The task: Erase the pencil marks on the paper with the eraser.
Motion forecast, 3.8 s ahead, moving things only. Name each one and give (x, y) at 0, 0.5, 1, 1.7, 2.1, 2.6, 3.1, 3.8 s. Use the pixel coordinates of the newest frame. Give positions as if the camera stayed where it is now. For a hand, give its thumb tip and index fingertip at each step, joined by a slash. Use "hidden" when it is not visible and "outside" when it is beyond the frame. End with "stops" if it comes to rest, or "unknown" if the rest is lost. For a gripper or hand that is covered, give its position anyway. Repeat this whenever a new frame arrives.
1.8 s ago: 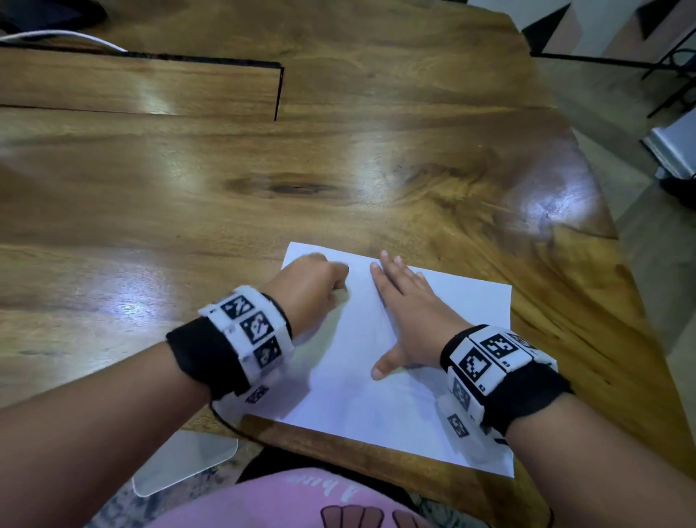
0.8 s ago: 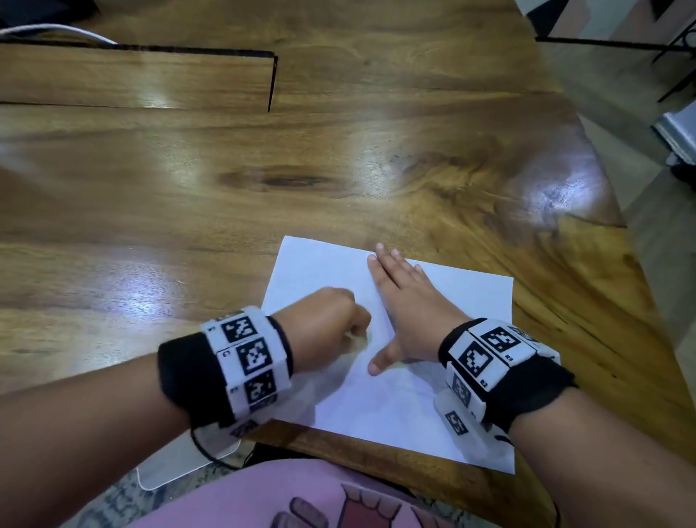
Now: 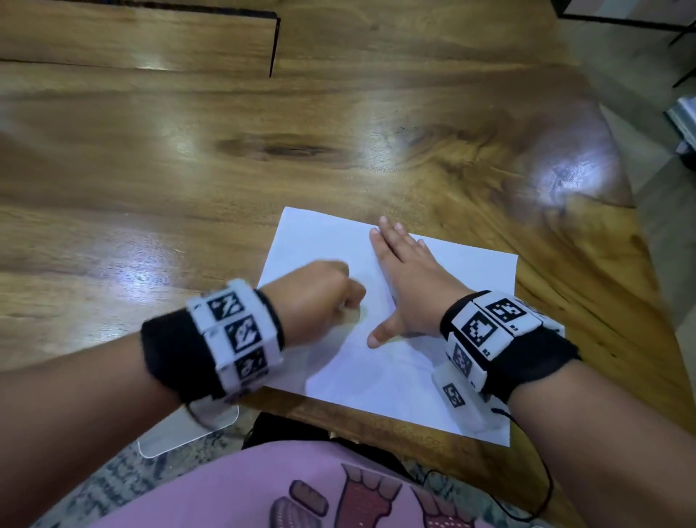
small white eraser: (350, 315) (342, 332) (343, 313) (345, 321) (340, 318) (334, 312) (364, 321) (364, 332)
left hand: (349, 305)/(349, 311) (354, 326)/(348, 319) (353, 312)/(350, 309) (350, 319)/(352, 322) (348, 313)/(343, 314) (332, 313)/(340, 299) (369, 318)/(372, 315) (361, 323)/(369, 327)
right hand: (363, 345)/(373, 226) (369, 362)/(382, 247) stops

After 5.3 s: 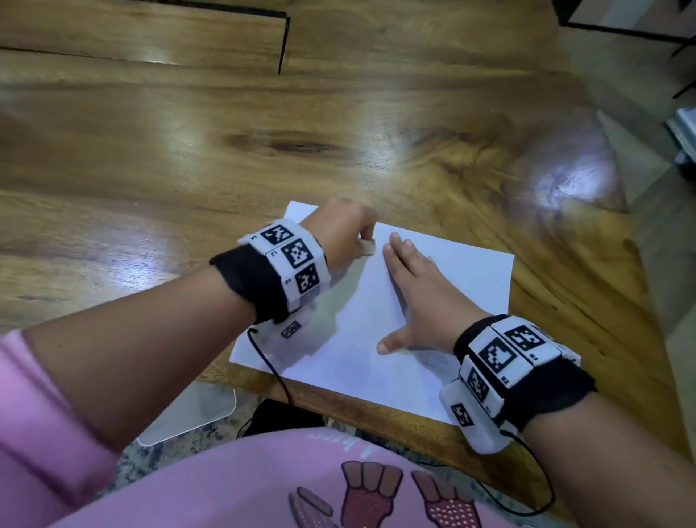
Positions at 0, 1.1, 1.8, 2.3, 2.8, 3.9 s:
small white eraser: (367, 247) (355, 328) (327, 319) (354, 237) (361, 245) (367, 265)
white sheet of paper: (382, 309) (382, 309) (360, 304) stops
left hand: (374, 241)/(369, 236) (357, 320)/(364, 306) (323, 307)/(336, 309) (364, 232)/(360, 227) (371, 241)/(368, 235) (371, 258)/(373, 255)
right hand: (368, 351)/(384, 238) (380, 340)/(406, 231) (375, 334)/(391, 234) (358, 321)/(383, 232) (358, 320)/(384, 232) (368, 327)/(389, 232)

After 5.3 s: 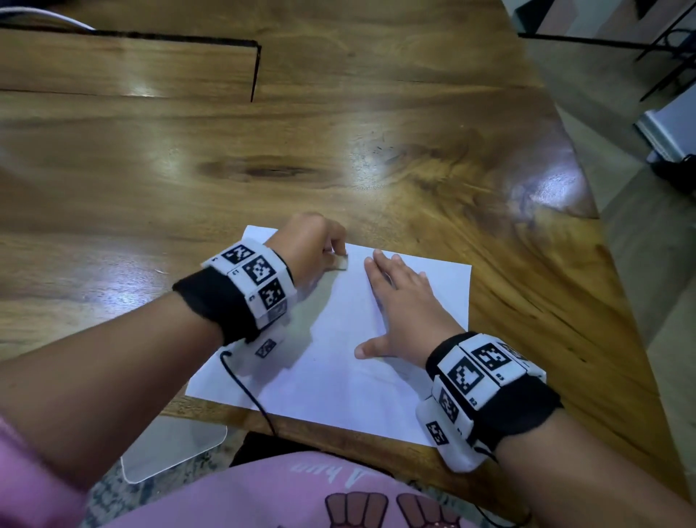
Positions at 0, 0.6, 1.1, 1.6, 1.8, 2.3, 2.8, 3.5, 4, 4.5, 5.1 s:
small white eraser: (339, 262) (329, 304) (318, 360) (319, 363) (330, 304) (333, 306) (326, 304) (333, 368) (336, 355) (348, 317) (329, 370)
left hand: (346, 259)/(342, 252) (332, 299)/(328, 299) (322, 356)/(319, 362) (323, 361)/(323, 361) (338, 299)/(333, 298) (336, 301)/(335, 304) (330, 300)/(331, 289) (333, 358)/(332, 366) (340, 342)/(338, 347) (353, 310)/(349, 312) (327, 371)/(331, 378)
right hand: (349, 349)/(366, 252) (349, 350)/(367, 252) (349, 350)/(366, 253) (349, 350)/(366, 253) (350, 350)/(367, 253) (349, 350)/(366, 253) (356, 383)/(363, 260) (354, 382)/(364, 261) (353, 379)/(366, 261) (350, 382)/(375, 273) (349, 383)/(374, 273)

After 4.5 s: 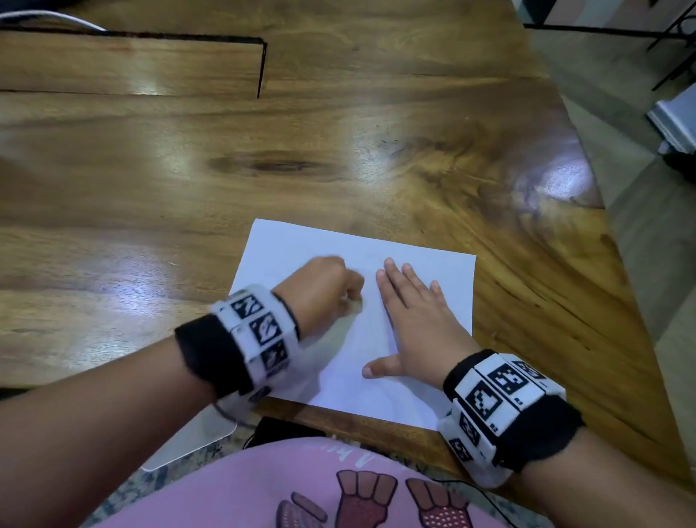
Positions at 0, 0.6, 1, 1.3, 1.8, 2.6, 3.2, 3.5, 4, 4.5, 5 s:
small white eraser: (353, 306) (336, 357) (329, 360) (330, 326) (327, 340) (273, 352) (301, 348) (308, 337) (338, 353) (340, 368) (344, 357)
left hand: (359, 299)/(355, 302) (333, 359)/(338, 365) (326, 358)/(330, 362) (335, 321)/(330, 322) (332, 337)/(327, 336) (270, 351)/(273, 351) (303, 348)/(302, 348) (311, 333)/(311, 335) (340, 349)/(343, 352) (338, 362)/(343, 365) (346, 352)/(351, 354)
right hand: (356, 369)/(380, 264) (355, 370)/(379, 264) (355, 371)/(379, 264) (356, 370)/(380, 263) (357, 371)/(374, 265) (354, 373)/(355, 274) (355, 372)/(356, 274) (355, 373)/(356, 275) (356, 374)/(355, 274) (354, 373)/(383, 262) (358, 366)/(386, 259)

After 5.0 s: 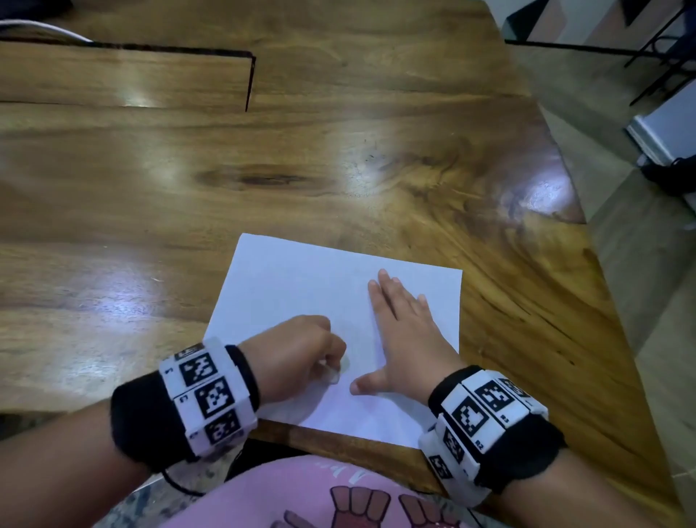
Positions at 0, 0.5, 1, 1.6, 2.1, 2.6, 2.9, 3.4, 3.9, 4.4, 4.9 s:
small white eraser: (331, 375) (353, 261) (351, 285) (340, 357) (341, 360) (358, 263) (365, 286) (365, 263) (367, 275) (359, 265) (350, 303)
left hand: (333, 369)/(338, 372) (357, 257)/(357, 252) (351, 280)/(353, 278) (344, 352)/(344, 352) (331, 348)/(339, 357) (365, 261)/(359, 258) (369, 282)/(368, 279) (373, 258)/(368, 255) (371, 269)/(369, 266) (363, 261)/(360, 257) (350, 302)/(352, 301)
right hand: (345, 383)/(374, 274) (357, 365)/(365, 261) (357, 364)/(365, 260) (357, 366)/(367, 261) (358, 364)/(368, 259) (368, 358)/(381, 261) stops

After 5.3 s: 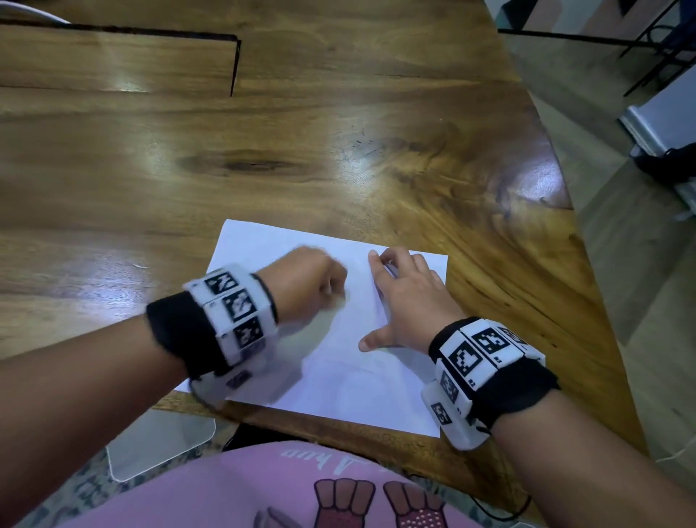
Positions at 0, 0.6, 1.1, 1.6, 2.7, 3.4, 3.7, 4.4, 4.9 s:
small white eraser: (337, 300) (330, 364) (329, 340) (345, 291) (347, 339) (367, 310) (369, 309) (332, 370) (335, 357)
left hand: (340, 295)/(338, 296) (330, 356)/(337, 359) (328, 338)/(332, 340) (351, 285)/(351, 281) (353, 329)/(349, 333) (365, 303)/(365, 308) (376, 308)/(375, 304) (333, 367)/(334, 371) (335, 351)/(340, 352)
right hand: (352, 344)/(367, 248) (352, 345)/(367, 248) (352, 344)/(367, 246) (358, 348)/(370, 249) (395, 352)/(404, 256) (370, 371)/(389, 263) stops

